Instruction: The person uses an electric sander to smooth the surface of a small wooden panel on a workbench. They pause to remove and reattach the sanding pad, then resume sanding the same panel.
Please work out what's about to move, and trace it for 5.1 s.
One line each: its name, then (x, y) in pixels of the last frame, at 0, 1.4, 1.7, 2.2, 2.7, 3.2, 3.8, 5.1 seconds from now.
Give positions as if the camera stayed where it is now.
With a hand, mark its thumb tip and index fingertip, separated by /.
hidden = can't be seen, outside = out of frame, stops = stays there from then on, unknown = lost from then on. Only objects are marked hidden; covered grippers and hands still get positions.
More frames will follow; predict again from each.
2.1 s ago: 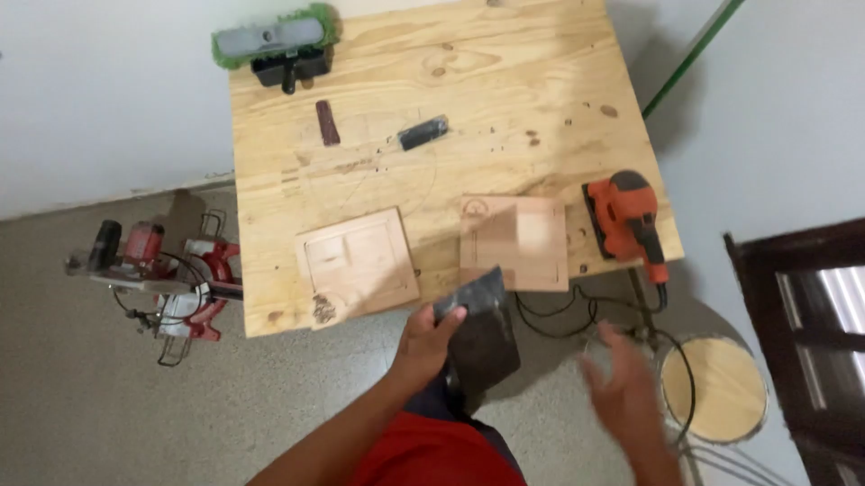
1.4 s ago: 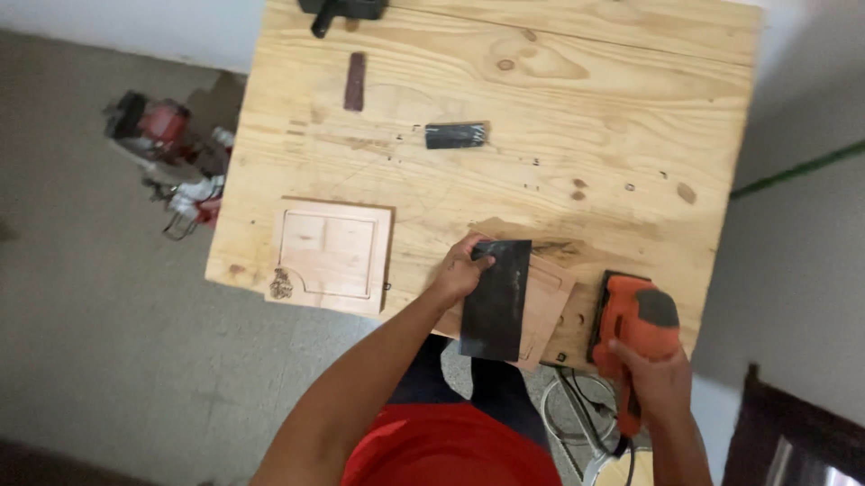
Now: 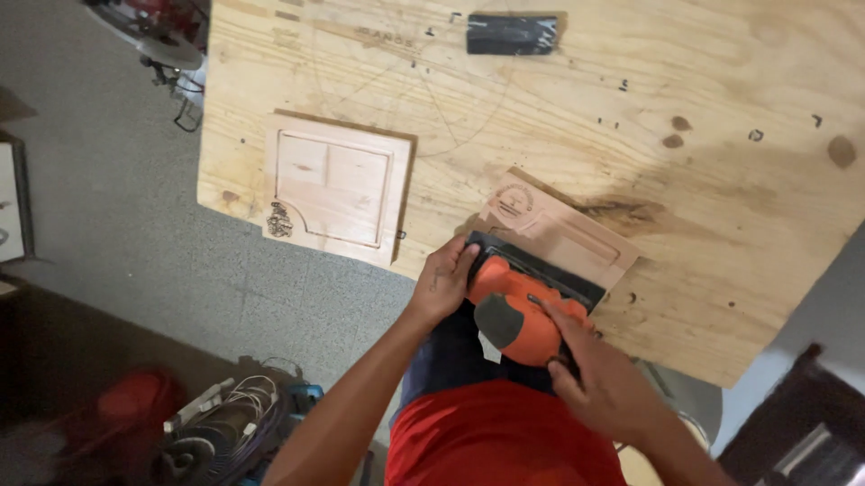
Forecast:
orange electric sander: (527, 311) (556, 279) (565, 287) (544, 280) (535, 284) (526, 280) (512, 216) (542, 282)
black sandpaper sheet: (541, 267) (554, 216) (537, 210) (484, 234) (466, 250) (441, 247) (378, 259) (395, 226)
left hand: (476, 245)/(477, 258) (508, 310)/(494, 304) (523, 318)/(526, 341) (517, 323)/(522, 346) (509, 337)/(520, 354) (496, 331)/(510, 349) (487, 309)/(480, 331) (484, 259)/(461, 283)
right hand: (552, 364)/(546, 301) (542, 331)/(541, 270) (544, 317)/(564, 259) (532, 293)/(556, 237) (522, 298)/(545, 241) (515, 292)/(536, 235) (501, 215)/(505, 157) (537, 304)/(535, 254)

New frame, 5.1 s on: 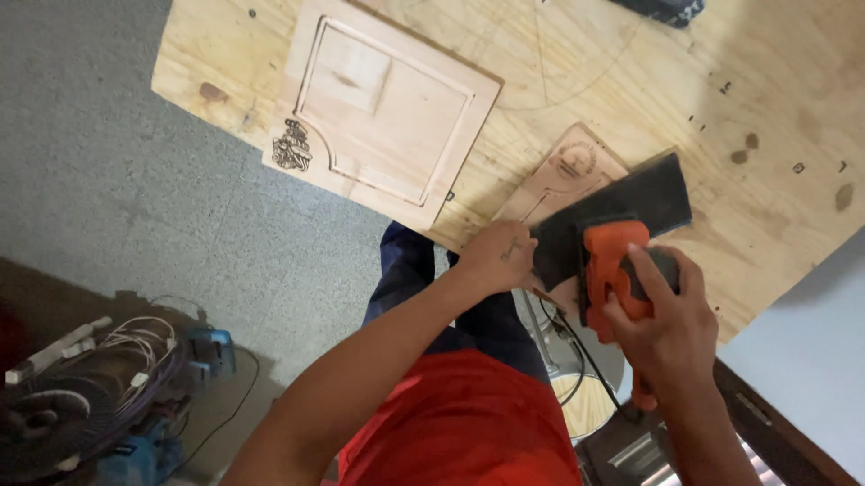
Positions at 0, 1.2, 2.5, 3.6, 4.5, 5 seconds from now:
orange electric sander: (623, 279) (621, 283) (621, 274) (596, 287) (621, 275) (607, 280)
black sandpaper sheet: (612, 216) (653, 183) (653, 183) (653, 183) (653, 183) (591, 233)
wooden panel with round logo: (578, 216) (586, 216) (595, 219) (599, 221) (586, 216) (586, 216)
left hand: (536, 239)/(511, 261) (543, 267)/(562, 241) (534, 274)/(556, 252) (533, 263)/(552, 241) (549, 202)/(531, 149) (523, 256)/(509, 224)
right hand: (617, 301)/(631, 252) (606, 297)/(638, 244) (604, 284)/(642, 234) (580, 296)/(618, 243) (619, 283)/(658, 230) (591, 290)/(631, 237)

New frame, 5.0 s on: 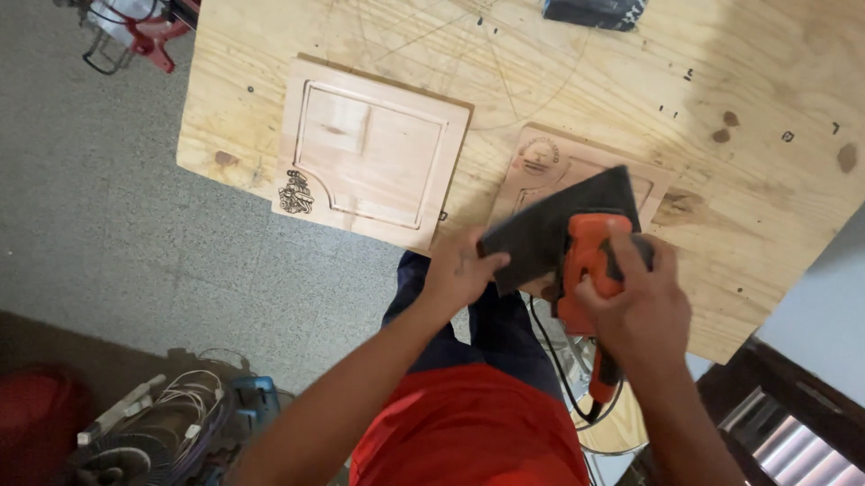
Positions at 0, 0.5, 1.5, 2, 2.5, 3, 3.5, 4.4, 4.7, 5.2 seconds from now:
orange electric sander: (597, 273) (601, 258) (583, 284) (585, 260) (596, 222) (610, 250) (583, 305) (601, 272) (608, 299) (601, 294)
black sandpaper sheet: (554, 227) (553, 229) (534, 253) (543, 239) (549, 230) (560, 238) (535, 283) (546, 257) (562, 253) (558, 258)
left hand: (519, 262)/(503, 235) (527, 279)/(522, 278) (507, 300)/(520, 298) (520, 289)/(535, 287) (541, 274)/(552, 269) (531, 282)/(540, 273) (500, 327)/(511, 334) (514, 305)/(528, 299) (523, 296)/(535, 286) (520, 294)/(532, 287)
right hand: (584, 284)/(613, 228) (585, 268)/(612, 210) (582, 332)/(591, 327) (589, 304)/(580, 284) (606, 257)/(606, 226) (637, 296)/(611, 280) (598, 357)/(577, 330) (615, 320)/(598, 301) (606, 338)/(596, 345) (602, 323)/(608, 313)

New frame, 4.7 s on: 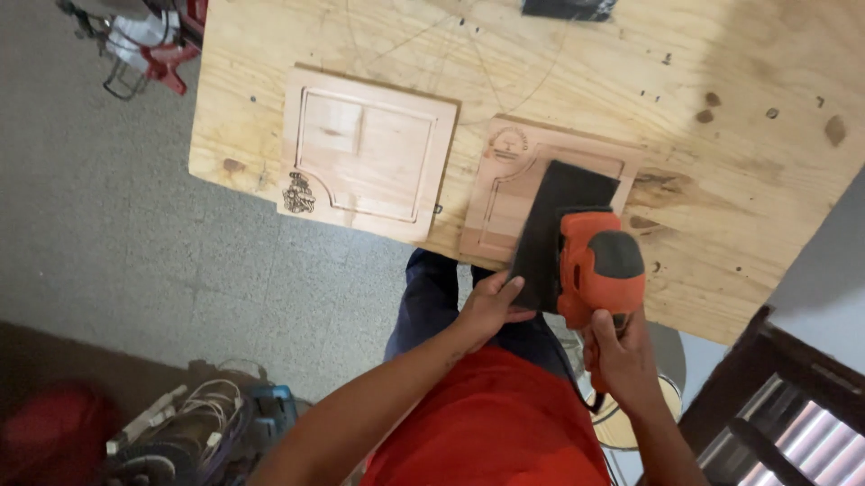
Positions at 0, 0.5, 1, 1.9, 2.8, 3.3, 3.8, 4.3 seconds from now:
orange electric sander: (599, 271) (595, 270) (583, 245) (588, 246) (743, 244) (738, 241) (730, 239) (749, 244)
black sandpaper sheet: (554, 232) (549, 235) (544, 236) (534, 240) (621, 274) (600, 252) stops
left hand: (521, 278)/(533, 269) (519, 277)/(531, 271) (515, 276)/(528, 272) (517, 279)/(521, 280) (571, 309)/(602, 288) (603, 254)/(603, 198) (516, 183)/(491, 134) (569, 279)/(592, 248)
right hand: (598, 308)/(591, 318) (596, 296)/(604, 289) (582, 273)/(589, 264) (594, 271)/(593, 276) (713, 287)/(729, 301) (718, 288)/(757, 250) (705, 287)/(741, 256) (739, 239)/(786, 194)

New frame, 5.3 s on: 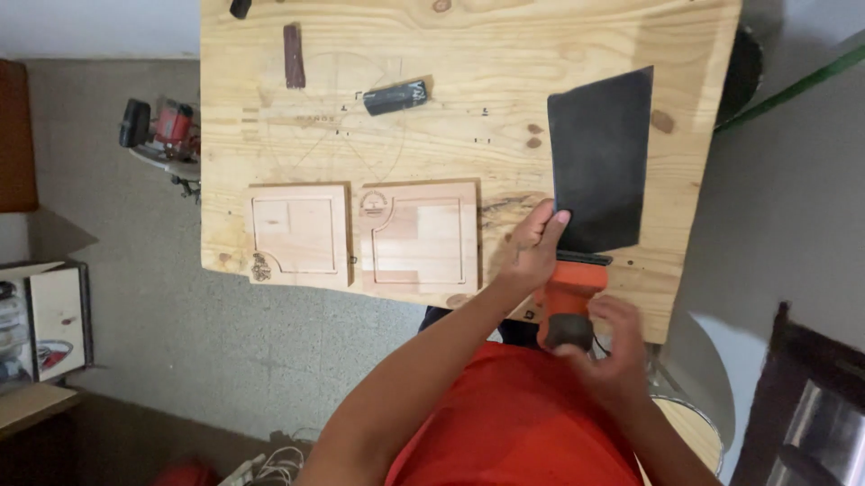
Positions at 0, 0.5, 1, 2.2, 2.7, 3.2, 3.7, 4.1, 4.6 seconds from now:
orange electric sander: (572, 302) (568, 303) (571, 297) (571, 305) (571, 305) (571, 305) (575, 305) (576, 303) (594, 300)
black sandpaper sheet: (601, 162) (653, 193) (566, 176) (645, 201) (641, 176) (656, 168) (651, 169) (658, 164) (632, 180)
left hand: (565, 212)/(576, 220) (579, 219)/(590, 214) (544, 294)/(538, 281) (547, 198)/(577, 197) (583, 241)/(567, 235) (569, 246)/(552, 238) (538, 265)/(555, 251) (544, 290)/(538, 247) (606, 324)/(610, 265)
right hand: (557, 347)/(593, 307) (619, 232)/(635, 218) (589, 213)/(591, 213) (724, 199)/(687, 182) (625, 256)/(647, 209) (622, 262)/(650, 233) (623, 260)/(649, 244) (626, 262)/(647, 246) (627, 266)/(652, 234)

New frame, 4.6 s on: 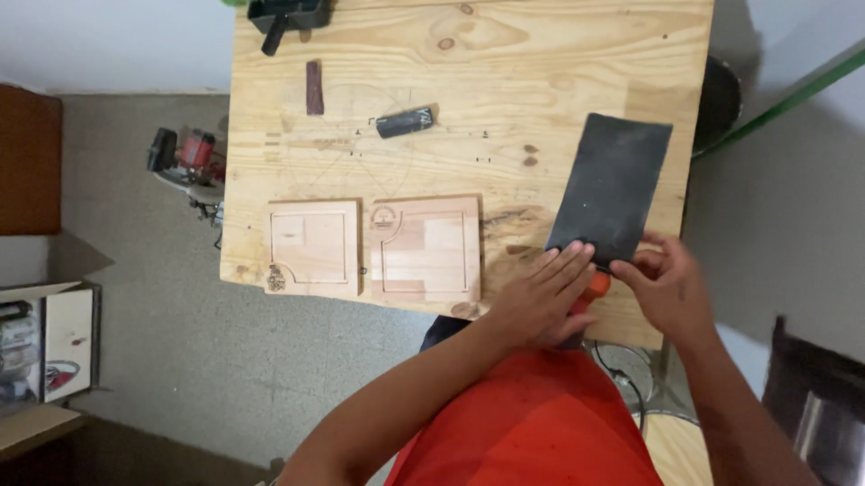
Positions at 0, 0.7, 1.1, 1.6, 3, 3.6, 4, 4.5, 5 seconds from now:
orange electric sander: (584, 300) (571, 304) (571, 306) (572, 307) hidden hidden (564, 319) (575, 298) (580, 310)
black sandpaper sheet: (611, 189) (587, 209) (584, 215) (590, 209) (571, 333) (562, 334) (583, 290) (590, 201) (589, 216)
left hand: (596, 320)/(595, 265) (581, 258)/(577, 256) (582, 258)/(571, 263) (586, 259)/(573, 266) (566, 278)/(573, 257) (566, 280)/(562, 269) (582, 257)/(568, 250) (589, 251)/(579, 189) (591, 301)/(603, 252)
right hand: (612, 266)/(634, 238) (604, 266)/(606, 252) (597, 269)/(602, 263) (605, 269)/(599, 260) (612, 270)/(607, 270) (611, 276)/(605, 266) (630, 275)/(611, 253) (608, 250)/(635, 227) (611, 316)/(615, 297)

